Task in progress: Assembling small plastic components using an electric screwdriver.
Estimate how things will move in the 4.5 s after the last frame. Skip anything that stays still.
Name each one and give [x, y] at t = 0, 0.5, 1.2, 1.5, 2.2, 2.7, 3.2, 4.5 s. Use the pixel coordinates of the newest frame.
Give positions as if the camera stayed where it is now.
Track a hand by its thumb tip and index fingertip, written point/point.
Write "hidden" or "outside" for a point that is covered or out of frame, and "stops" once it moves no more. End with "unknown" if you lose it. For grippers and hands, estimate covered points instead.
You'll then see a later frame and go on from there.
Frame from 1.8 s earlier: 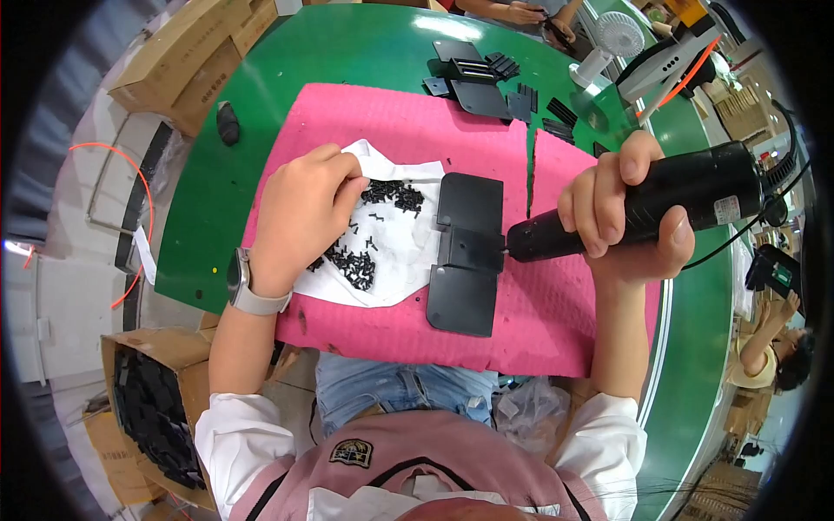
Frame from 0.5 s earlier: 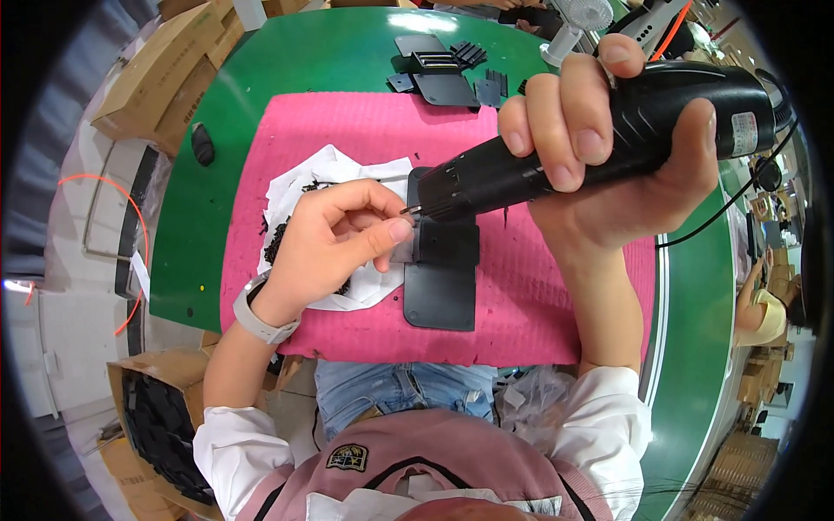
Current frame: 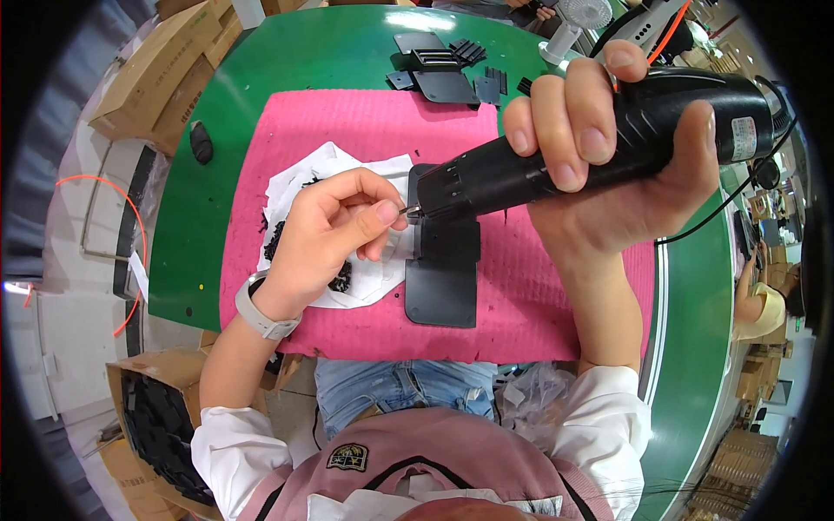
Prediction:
black electric screwdriver: [599, 143] [596, 148] [586, 135] [571, 138] [600, 142] [584, 192] [600, 209] [600, 209]
black hinged plastic stand: [442, 247] [442, 247] [442, 248] [443, 251] [445, 250] [428, 236] [334, 276] [174, 411]
left hand: [393, 204]/[397, 208] [395, 205]/[401, 213] [415, 245]/[407, 212] [426, 258]/[414, 225] [424, 256]/[411, 227] [404, 253]/[410, 196] [307, 286]/[218, 208] [194, 395]/[184, 404]
right hand: [736, 137]/[627, 40] [735, 148]/[626, 50] [564, 162]/[494, 108] [490, 224]/[474, 152] [528, 211]/[474, 142] [585, 196]/[606, 179] [404, 302]/[389, 243] [437, 120]/[437, 107]

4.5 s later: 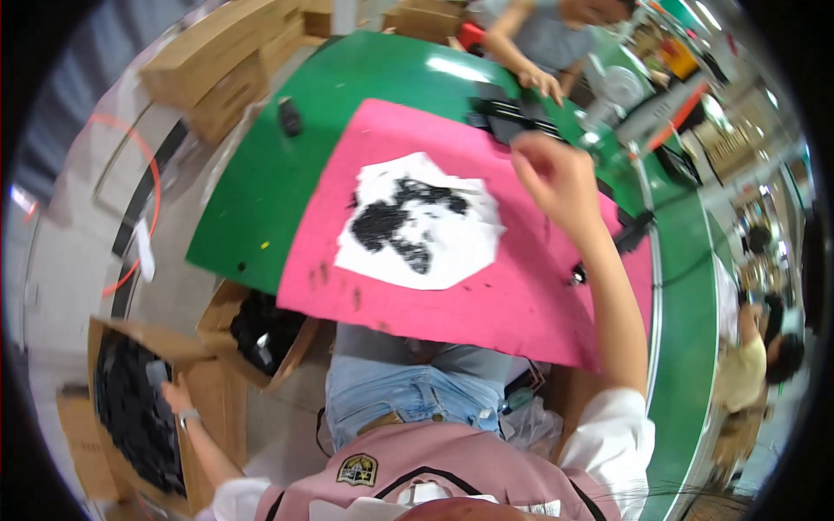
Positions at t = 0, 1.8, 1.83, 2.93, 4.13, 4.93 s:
black hinged plastic stand: [508, 117] [479, 204] [481, 204] [502, 236] [520, 262] [526, 262]
small black cover plate: hidden [584, 148] [584, 150] [535, 214] [526, 257] [531, 259]
left hand: [184, 367]/[169, 372] [503, 178]/[504, 165] [502, 177]/[503, 165] [525, 193]/[519, 195] [399, 230]/[399, 208] [443, 200]/[439, 195]
right hand: [529, 163]/[530, 154] [585, 153]/[586, 144] [584, 149]/[586, 141] [550, 242]/[554, 216] [531, 277]/[540, 257] [627, 219]/[628, 222]

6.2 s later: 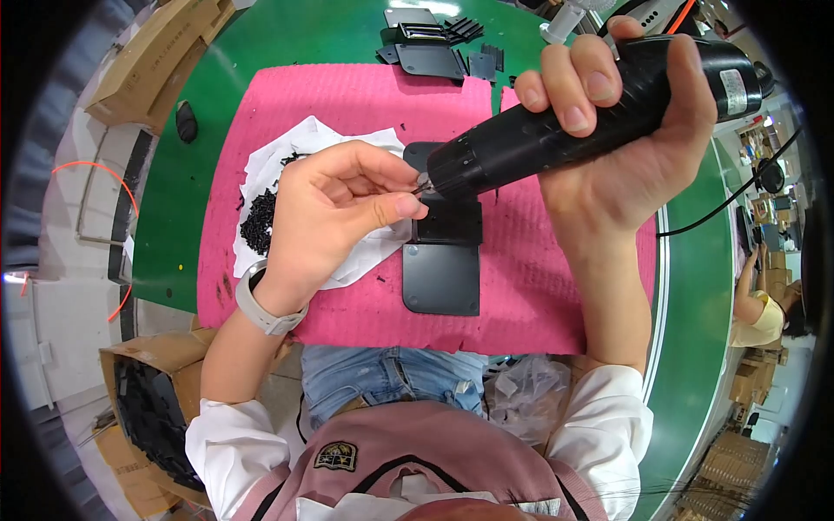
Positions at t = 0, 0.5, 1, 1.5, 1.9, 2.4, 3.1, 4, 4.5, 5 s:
black electric screwdriver: [593, 117] [584, 98] [580, 90] [597, 103] [649, 135] [654, 151] [652, 179] [670, 163] [658, 144] [654, 140]
black hinged plastic stand: [442, 228] [439, 229] [439, 233] [433, 236] [444, 240] [444, 240] [444, 240] [452, 230] [451, 233] [457, 244]
small black cover plate: [450, 223] [448, 227] [449, 229] [440, 235] [423, 253] [423, 253] [423, 253] [478, 231] [475, 233] hidden
small black screw: hidden hidden hidden hidden hidden [365, 189] [414, 213] hidden hidden hidden
left hand: [413, 206]/[409, 181] [421, 215]/[402, 182] [423, 225]/[410, 201] [426, 226]/[413, 210] [323, 173]/[313, 170] [342, 173]/[341, 174] [405, 217]/[407, 193] [434, 247]/[442, 214] [434, 248]/[443, 221] unknown
right hand: [701, 67]/[628, 17] [630, 71]/[511, 36] [478, 145]/[459, 96] [513, 144]/[472, 88] [645, 161]/[551, 71] [717, 141]/[609, 49] [760, 204]/[699, 88] [661, 148]/[604, 99] [581, 152]/[563, 124] [575, 148]/[550, 119]

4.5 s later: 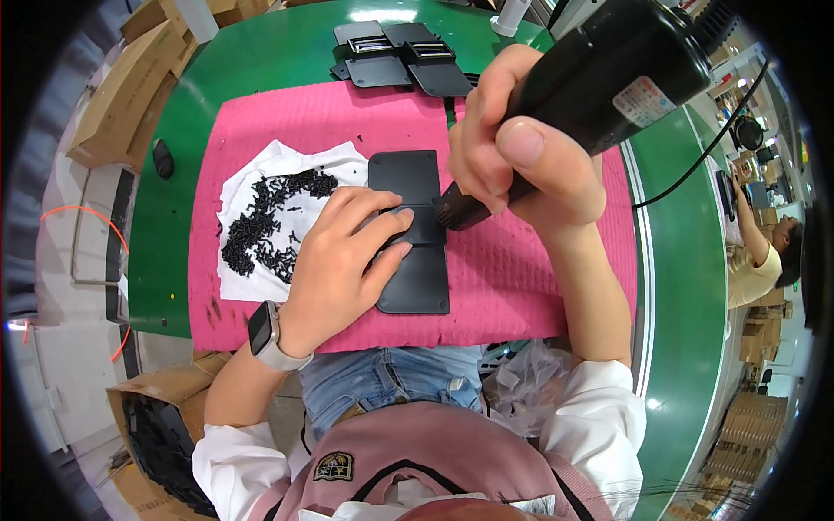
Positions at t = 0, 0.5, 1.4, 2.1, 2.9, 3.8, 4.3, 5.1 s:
black electric screwdriver: [580, 104] [573, 101] [506, 97] [548, 135] [584, 147] stops
black hinged plastic stand: [409, 231] [417, 240] [430, 257] [417, 224] [329, 243] [199, 477] [170, 410] hidden
black hinged plastic stand: [427, 55] [427, 55] [427, 55] [427, 55] [427, 55] [427, 55] [427, 55] [360, 122]
right hand: [495, 129]/[486, 107] [489, 126]/[471, 106] [419, 189]/[438, 150] [521, 146]/[552, 101] [428, 303]/[421, 267] [448, 201]/[434, 196] [436, 67]/[440, 43] [397, 134]/[411, 92]

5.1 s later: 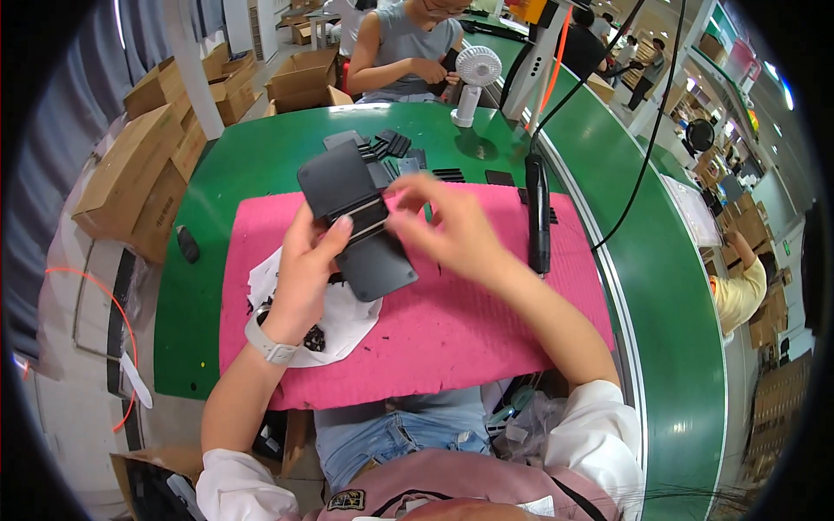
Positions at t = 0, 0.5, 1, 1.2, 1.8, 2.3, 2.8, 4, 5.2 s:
black electric screwdriver: [538, 215] [538, 215] [538, 215] [538, 215] [538, 215] [538, 215] [538, 215] [488, 133] [506, 195]
black hinged plastic stand: [357, 219] [351, 243] [366, 261] [362, 258] [380, 275] [372, 270] [434, 285] stops
small black cover plate: hidden [446, 169] [414, 207] [391, 236] [393, 264] [372, 267] [438, 283] stops
left hand: [348, 215]/[348, 190] [336, 233]/[338, 211] [350, 244]/[357, 226] [343, 239]/[350, 225] [360, 261]/[371, 238] [350, 249]/[361, 234] [270, 313]/[259, 301] [357, 250]/[358, 260] [390, 272]/[392, 276]
right hand: [391, 228]/[398, 195] [454, 176]/[438, 156] [374, 282]/[365, 249] [390, 269]/[372, 244] [385, 294]/[383, 272] [374, 283]/[362, 243] [437, 302]/[431, 279] [485, 115]/[459, 91] [586, 146]/[507, 133]

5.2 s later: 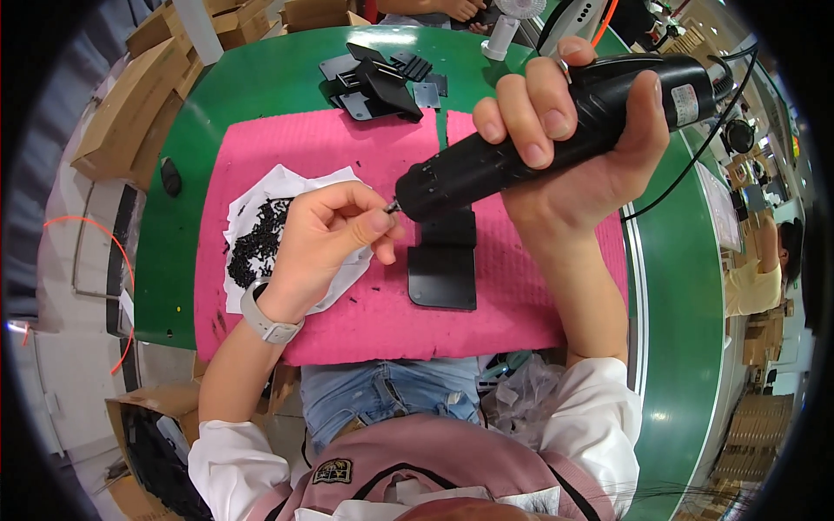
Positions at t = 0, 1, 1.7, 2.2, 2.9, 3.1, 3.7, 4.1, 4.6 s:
black electric screwdriver: [554, 134] [532, 112] [584, 154] [556, 143] [620, 184] [625, 194] [613, 189] [597, 179] [606, 153]
small black screw: hidden hidden hidden hidden hidden [394, 251] [389, 247] [401, 248] [495, 229]
left hand: [385, 214]/[387, 219] [426, 232]/[413, 213] [278, 222]/[267, 216] [270, 207]/[262, 207] [366, 241]/[365, 238] [392, 244]/[394, 248] [391, 247]/[387, 245] [399, 255]/[398, 243] [441, 253]/[443, 207]
right hand: [675, 98]/[568, 49] [453, 139]/[449, 128] [562, 193]/[514, 138] [516, 183]/[481, 145] [697, 184]/[627, 133] [701, 193]/[635, 142] [656, 190]/[579, 143] [662, 148]/[588, 111] [609, 128]/[558, 107]

